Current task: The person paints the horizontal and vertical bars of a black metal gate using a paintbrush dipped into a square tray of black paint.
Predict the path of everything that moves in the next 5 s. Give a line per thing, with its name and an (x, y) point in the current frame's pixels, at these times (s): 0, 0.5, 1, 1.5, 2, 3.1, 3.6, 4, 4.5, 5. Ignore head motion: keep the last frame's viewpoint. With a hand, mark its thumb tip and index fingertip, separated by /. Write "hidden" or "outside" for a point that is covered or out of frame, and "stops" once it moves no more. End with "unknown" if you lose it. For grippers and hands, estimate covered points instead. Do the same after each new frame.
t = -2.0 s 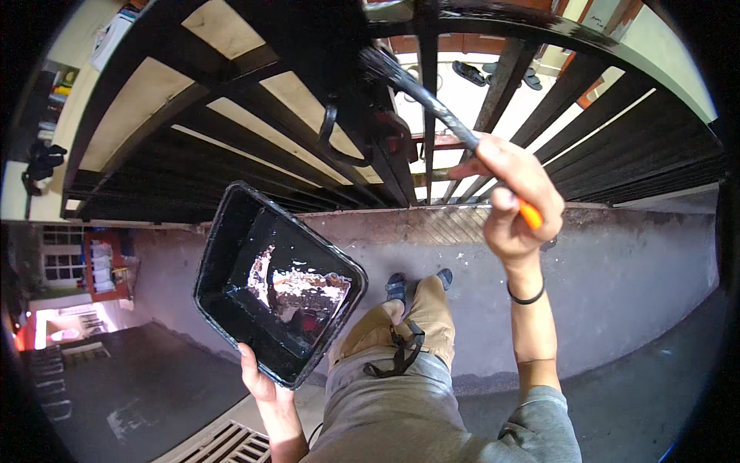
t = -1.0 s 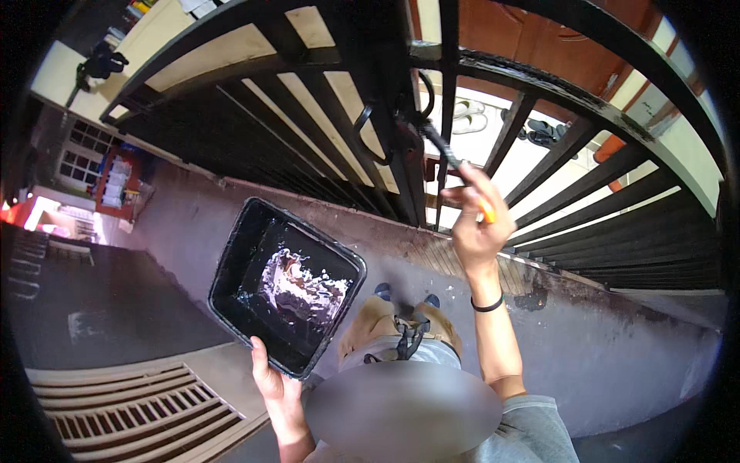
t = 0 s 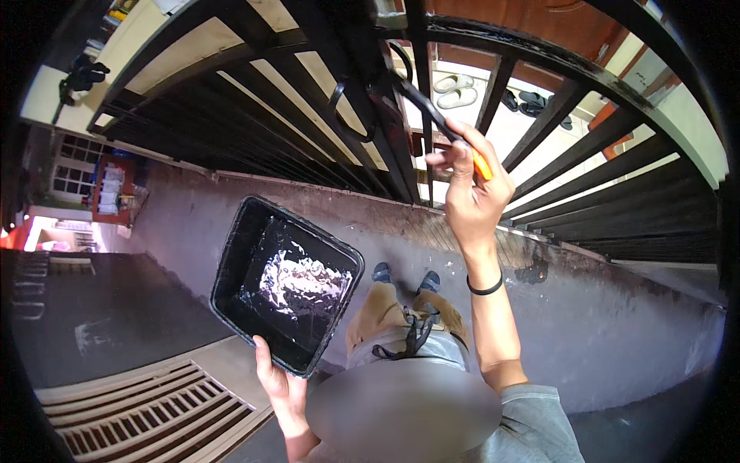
square black paint tray: (287, 285) (287, 285) (288, 285) (289, 274) (276, 247) (248, 224) (241, 221) (240, 221) (246, 226) (248, 225)
paintbrush with orange-tipped handle: (439, 122) (430, 88) (406, 23) outside outside (334, 140) (412, 159) (377, 138) (279, 43) (309, 44)
right hand: (449, 143)/(447, 122) (436, 107)/(436, 79) (415, 19)/(419, 12) outside outside (342, 177)/(353, 146) (401, 196)/(424, 162) (361, 190)/(405, 155) (267, 55)/(289, 30) (319, 101)/(295, 48)

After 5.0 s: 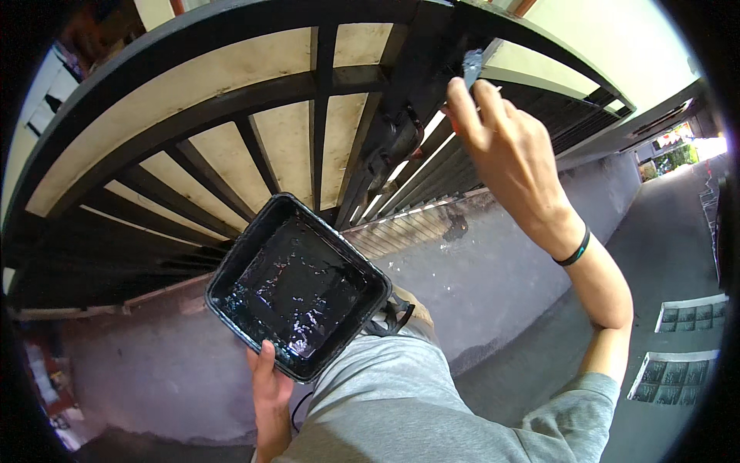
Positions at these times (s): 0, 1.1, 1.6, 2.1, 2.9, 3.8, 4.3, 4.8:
square black paint tray: (298, 287) (297, 293) (315, 284) (327, 274) (346, 261) (347, 260) (348, 267) (344, 273)
paintbrush with orange-tipped handle: (467, 83) (483, 117) (514, 111) (473, 148) (502, 110) (497, 79) (479, 118) (448, 178)
left hand: (262, 341)/(263, 309) (264, 347)/(262, 318) (286, 340)/(279, 307) (302, 337)/(295, 306) (340, 327)/(322, 297) (340, 326)/(319, 300) (336, 332)/(316, 302) (327, 335)/(308, 302)
right hand: (460, 118)/(464, 85) (482, 140)/(481, 112) (541, 117)/(523, 101) (473, 168)/(479, 150) (502, 125)/(501, 105) (486, 118)/(505, 87) (476, 137)/(482, 111) (436, 199)/(451, 176)

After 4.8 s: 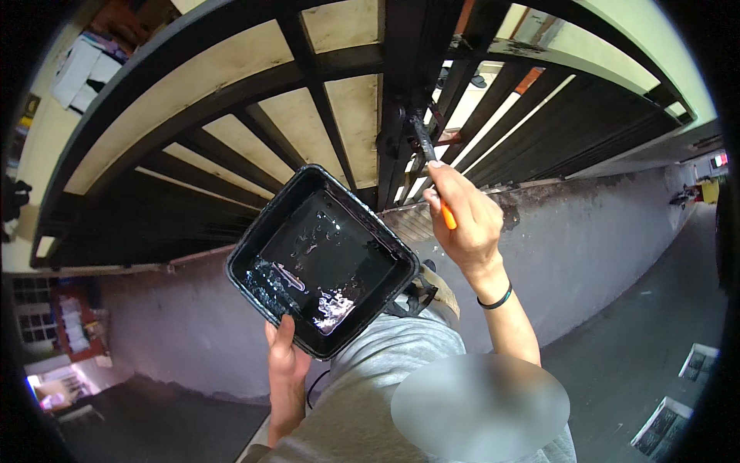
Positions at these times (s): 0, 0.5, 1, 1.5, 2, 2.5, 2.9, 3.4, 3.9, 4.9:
square black paint tray: (323, 262) (315, 262) (316, 263) (318, 263) (314, 263) (320, 287) (315, 312) (315, 307) (314, 307) hidden
paintbrush with orange-tipped handle: (434, 168) (436, 159) (448, 166) (525, 138) (494, 101) (424, 137) (398, 147) (385, 120) (369, 111) (364, 123)
left hand: (285, 317)/(287, 284) (272, 313)/(278, 285) (271, 315)/(278, 288) (273, 313)/(280, 284) (273, 318)/(280, 289) (305, 348)/(302, 318) (305, 369)/(301, 340) stops
right hand: (422, 192)/(434, 165) (426, 175)/(434, 154) (435, 197)/(447, 174) (562, 134)/(537, 125) (520, 100)/(496, 94) (439, 149)/(430, 133) (406, 164)/(402, 144) (393, 132)/(387, 116) (369, 124)/(366, 106) (375, 129)/(367, 118)

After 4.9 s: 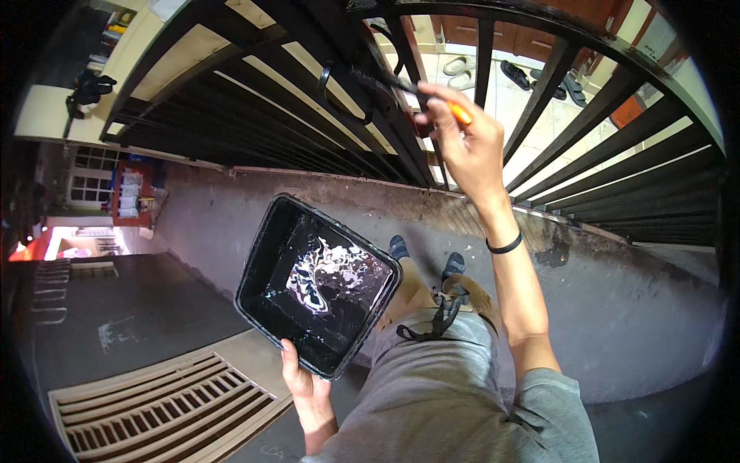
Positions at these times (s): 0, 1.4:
paintbrush with orange-tipped handle: (419, 93) (443, 134)
right hand: (432, 105)/(425, 87) (444, 137)/(439, 126)

